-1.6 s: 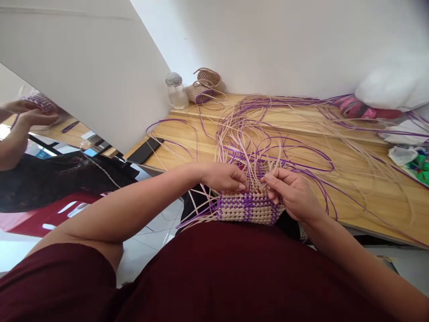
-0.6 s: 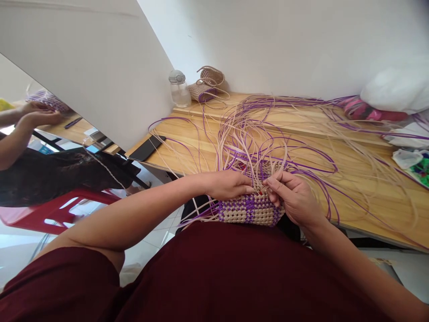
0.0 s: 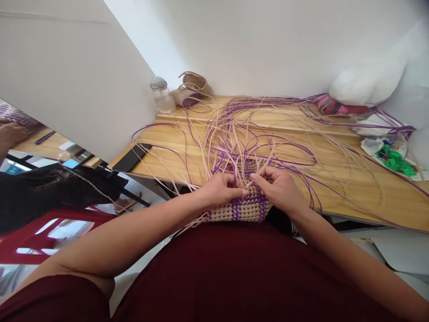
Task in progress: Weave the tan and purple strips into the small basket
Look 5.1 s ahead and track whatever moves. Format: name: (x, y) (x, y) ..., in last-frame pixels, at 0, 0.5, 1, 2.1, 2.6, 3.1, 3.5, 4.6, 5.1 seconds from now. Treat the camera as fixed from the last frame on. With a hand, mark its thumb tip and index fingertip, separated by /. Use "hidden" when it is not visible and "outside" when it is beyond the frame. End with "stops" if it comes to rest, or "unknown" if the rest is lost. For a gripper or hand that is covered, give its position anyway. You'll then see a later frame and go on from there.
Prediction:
long tan weaving strip: (257, 174) (253, 172) (241, 170) (241, 165) (244, 180) (243, 183) (246, 188) (252, 204) (253, 204)
right hand: (251, 174)/(259, 184) (260, 171)/(254, 167) (251, 176)/(239, 172) (255, 187)/(240, 175) (254, 199)/(250, 203) (249, 182)/(253, 187) (251, 189)/(255, 195) (255, 208)/(258, 213) unknown

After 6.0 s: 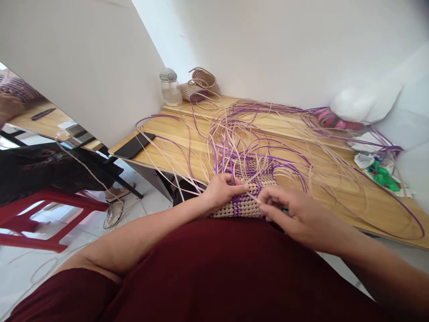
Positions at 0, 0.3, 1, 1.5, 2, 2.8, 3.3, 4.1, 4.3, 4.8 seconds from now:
tan and purple woven basket in progress: (244, 196) (244, 200) (246, 197) (244, 201) (244, 200) (243, 205) (244, 205) (244, 204) (247, 199) (245, 202)
long tan weaving strip: (257, 200) (247, 186) (244, 169) (245, 187) (245, 182) (229, 174) (230, 175) (237, 179) (245, 146) (199, 214)
right hand: (262, 205)/(263, 211) (250, 178)/(248, 181) (246, 160)/(253, 166) (254, 195)/(254, 198) (252, 183)/(247, 182) (234, 180)/(233, 183) (236, 177)/(236, 182) (242, 187)/(235, 189) (242, 168)/(241, 175) (244, 186)/(245, 192)

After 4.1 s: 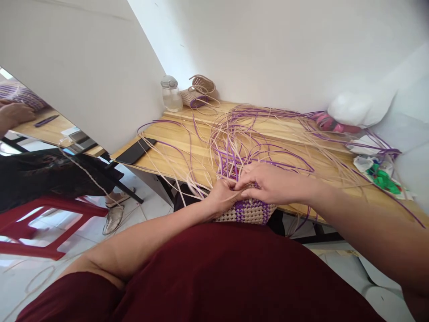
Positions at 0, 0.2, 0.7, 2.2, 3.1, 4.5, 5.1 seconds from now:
long tan weaving strip: (238, 183) (245, 152) (201, 219) (233, 152) (255, 202) (249, 193) (244, 159)
left hand: (255, 193)/(246, 197) (257, 194)/(250, 194) (256, 196)/(248, 197) (253, 194)/(248, 195) (251, 196)/(246, 199) (251, 194)/(246, 196) (249, 205)/(245, 194)
right hand: (243, 192)/(237, 194) (243, 173)/(243, 180) (246, 191)/(247, 197) (242, 182)/(238, 188) (259, 211)/(260, 212) (244, 187)/(249, 191) (248, 156)/(255, 165)

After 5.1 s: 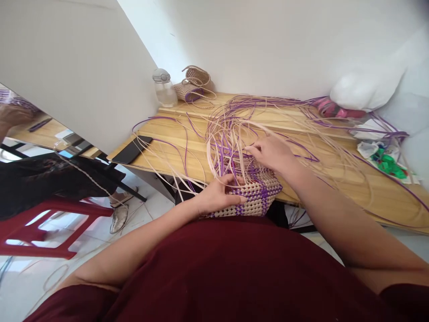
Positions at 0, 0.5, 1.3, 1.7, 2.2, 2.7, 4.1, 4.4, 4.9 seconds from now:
long tan weaving strip: (243, 152) (244, 168) (238, 171) (239, 173) (248, 179) (251, 185) (239, 168) (249, 174) (244, 178)
left hand: (248, 200)/(244, 188) (250, 197)/(245, 192) (250, 187)/(241, 192) (250, 189)/(242, 192) (252, 196)/(244, 195) (251, 195)/(245, 196) (252, 189)/(239, 194) (250, 188)/(238, 193) (251, 192)/(238, 193)
right hand: (247, 150)/(254, 158) (247, 172)/(249, 177) (245, 176)/(238, 177) (245, 178)/(236, 179) (252, 180)/(247, 186) (257, 188)/(248, 192) (250, 177)/(241, 176) (254, 178)/(254, 187) (250, 178)/(249, 182)

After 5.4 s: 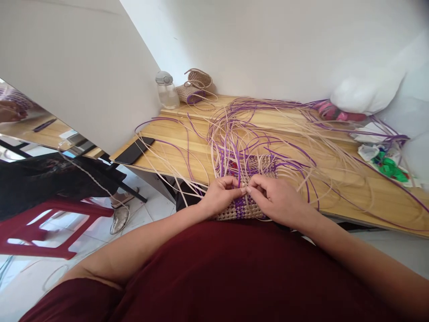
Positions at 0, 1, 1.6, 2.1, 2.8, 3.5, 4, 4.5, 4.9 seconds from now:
long tan weaving strip: (247, 190) (252, 208) (244, 188) (249, 184) (246, 183) (236, 182) (223, 178) (220, 181) (217, 166)
right hand: (252, 189)/(255, 195) (255, 211)/(260, 216) (252, 182)/(254, 186) (253, 181)/(256, 181) (250, 185)/(247, 182) (246, 185)/(239, 190) (228, 184)/(235, 189) (233, 182)/(230, 189) (232, 168)/(224, 175)

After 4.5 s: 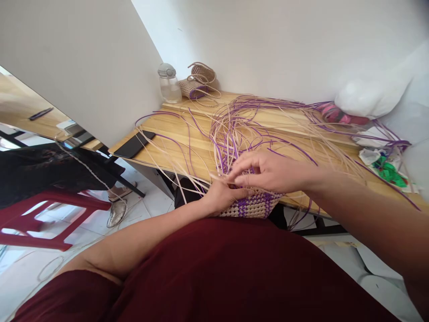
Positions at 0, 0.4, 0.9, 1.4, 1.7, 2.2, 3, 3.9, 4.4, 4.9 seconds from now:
tan and purple woven basket in progress: (249, 202) (252, 197) (251, 198) (251, 196) (251, 193) (251, 201) (248, 200) (249, 196) (248, 196) (247, 200)
long tan weaving strip: (223, 179) (221, 163) (225, 172) (226, 173) (226, 117) (227, 170) (237, 158) (251, 193) (249, 194) (247, 185)
left hand: (256, 193)/(249, 191) (256, 192)/(249, 192) (256, 193)/(246, 194) (256, 193)/(250, 191) (257, 192)/(246, 194) (257, 195)/(254, 187) (249, 189)/(241, 194) (248, 190)/(243, 194) (252, 191)/(244, 194) (252, 188)/(246, 191)
right hand: (237, 181)/(232, 187) (237, 166)/(228, 173) (238, 171)/(239, 179) (241, 166)/(239, 170) (240, 90)/(228, 91) (245, 184)/(245, 190) (241, 176)/(243, 182) (255, 200)/(257, 204) (251, 202)/(260, 212) (248, 178)/(249, 184)

